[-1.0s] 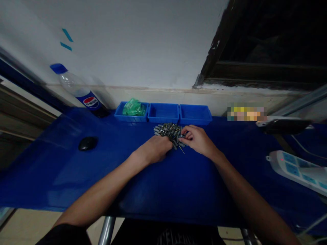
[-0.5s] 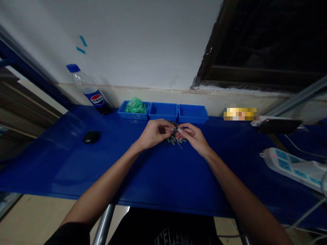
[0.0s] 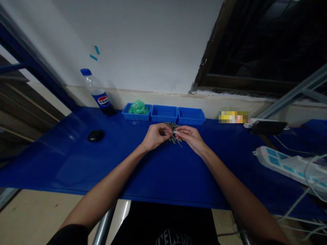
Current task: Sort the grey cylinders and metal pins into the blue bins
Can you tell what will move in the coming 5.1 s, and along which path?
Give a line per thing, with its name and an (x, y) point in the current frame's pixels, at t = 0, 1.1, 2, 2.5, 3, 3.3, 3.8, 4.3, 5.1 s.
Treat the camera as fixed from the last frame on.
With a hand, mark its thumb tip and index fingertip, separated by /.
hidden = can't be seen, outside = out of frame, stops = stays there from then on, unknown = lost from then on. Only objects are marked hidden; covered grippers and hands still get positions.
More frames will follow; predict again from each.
left hand: (173, 136)/(172, 134) (158, 137)/(159, 135) (168, 121)/(170, 116) (163, 126)/(165, 121) (156, 132)/(160, 130) (156, 131)/(159, 130) (159, 122)/(162, 121) (166, 124)/(165, 122) (157, 131)/(160, 131)
right hand: (176, 133)/(176, 130) (179, 120)/(181, 119) (173, 118)/(171, 118) (170, 119)/(171, 118) (174, 119)/(173, 117) (174, 120)/(174, 118) (173, 121)/(172, 120) (169, 123)/(169, 120) (173, 120)/(172, 115)

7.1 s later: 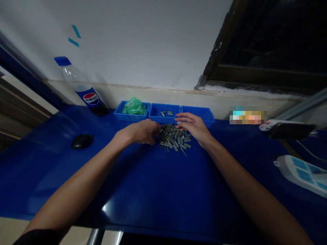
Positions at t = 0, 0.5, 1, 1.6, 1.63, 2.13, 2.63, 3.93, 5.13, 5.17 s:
grey cylinder: (161, 139) (168, 125) hidden hidden hidden hidden hidden hidden hidden hidden
left hand: (150, 141)/(157, 138) (169, 127)/(166, 124) (160, 129)/(162, 126) (154, 132)/(162, 129) (153, 132)/(162, 128) (169, 129)/(169, 120) (156, 132)/(161, 130) (170, 127)/(170, 123) (164, 127)/(167, 122) (165, 126)/(168, 122)
right hand: (177, 123)/(176, 117) (172, 124)/(172, 122) (172, 125)/(172, 118) (173, 125)/(172, 117) (172, 125)/(171, 117) (170, 128)/(168, 124) (170, 127)/(169, 115) (171, 127)/(169, 123) stops

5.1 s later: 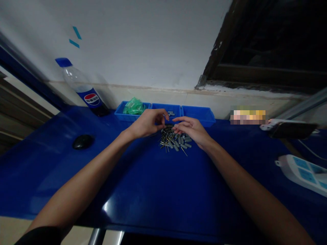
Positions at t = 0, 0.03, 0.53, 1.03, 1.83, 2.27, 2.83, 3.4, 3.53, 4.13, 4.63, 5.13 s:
left hand: (165, 127)/(168, 122) (165, 126)/(169, 122) (162, 131)/(165, 124) (152, 133)/(160, 130) (174, 123)/(171, 123) unknown
right hand: (174, 126)/(172, 122) (174, 127)/(172, 122) (176, 123)/(176, 121) (185, 118)/(186, 114) (177, 122)/(177, 121) (189, 116)/(188, 112) (183, 119)/(182, 116) (174, 129)/(174, 127) (175, 128)/(174, 125) (179, 122)/(177, 115) (178, 122)/(176, 117) (172, 126)/(173, 124)

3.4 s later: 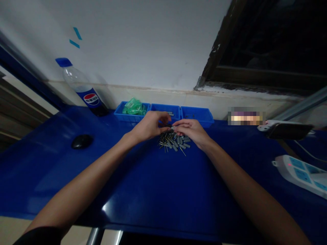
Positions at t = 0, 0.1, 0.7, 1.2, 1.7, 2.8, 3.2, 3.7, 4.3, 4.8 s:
left hand: (168, 128)/(170, 123) (161, 129)/(165, 127) (161, 130)/(166, 127) (158, 128)/(167, 122) (172, 129)/(171, 123) (156, 140)/(163, 139) (162, 134)/(165, 130) (170, 129)/(170, 127) (167, 144)/(172, 146) (169, 141)/(172, 146)
right hand: (173, 129)/(173, 127) (174, 128)/(173, 125) (177, 122)/(176, 115) (176, 122)/(175, 117) (171, 126)/(172, 125) (174, 124)/(173, 116) (173, 131)/(172, 128) (173, 129)/(172, 126) (186, 116)/(186, 112) (185, 117)/(184, 113)

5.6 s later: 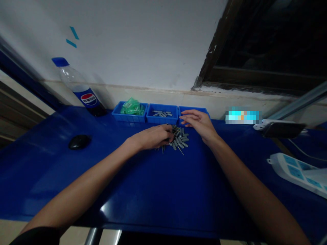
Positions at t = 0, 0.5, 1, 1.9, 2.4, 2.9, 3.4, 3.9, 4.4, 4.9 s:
grey cylinder: hidden hidden hidden (177, 141) (172, 126) hidden hidden hidden hidden hidden
left hand: (169, 143)/(171, 145) (173, 127)/(170, 124) (169, 130)/(169, 127) (174, 140)/(177, 142) (171, 128)/(169, 125) (175, 142)/(179, 143) (175, 142)/(177, 144) (174, 128)/(171, 125) (171, 132)/(172, 132) (169, 134)/(172, 134)
right hand: (181, 117)/(181, 114) (176, 124)/(175, 127) (178, 126)/(177, 124) (181, 119)/(179, 115) (174, 126)/(174, 124) (179, 116)/(178, 111) (180, 116)/(179, 113) (175, 127)/(174, 128) (174, 125)/(175, 124) (188, 132)/(188, 131)

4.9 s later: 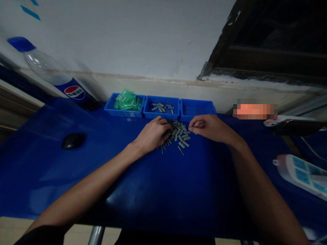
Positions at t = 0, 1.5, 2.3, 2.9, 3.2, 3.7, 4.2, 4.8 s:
grey cylinder: hidden hidden (184, 138) (185, 136) (184, 127) (170, 114) hidden hidden
grey cylinder: hidden hidden hidden hidden hidden hidden (183, 136) (184, 128)
left hand: (169, 132)/(172, 131) (183, 131)/(185, 128) (169, 113)/(168, 113) (177, 125)/(178, 126) (182, 127)/(183, 126) (173, 117)/(173, 111) (173, 118)/(176, 117) (180, 127)/(182, 124)
right hand: (190, 130)/(190, 130) (184, 137)/(186, 135) (188, 140)/(187, 140) (188, 141)/(189, 139) (184, 132)/(186, 129) (185, 137)/(186, 132) (188, 138)/(187, 140) (186, 132)/(188, 131)

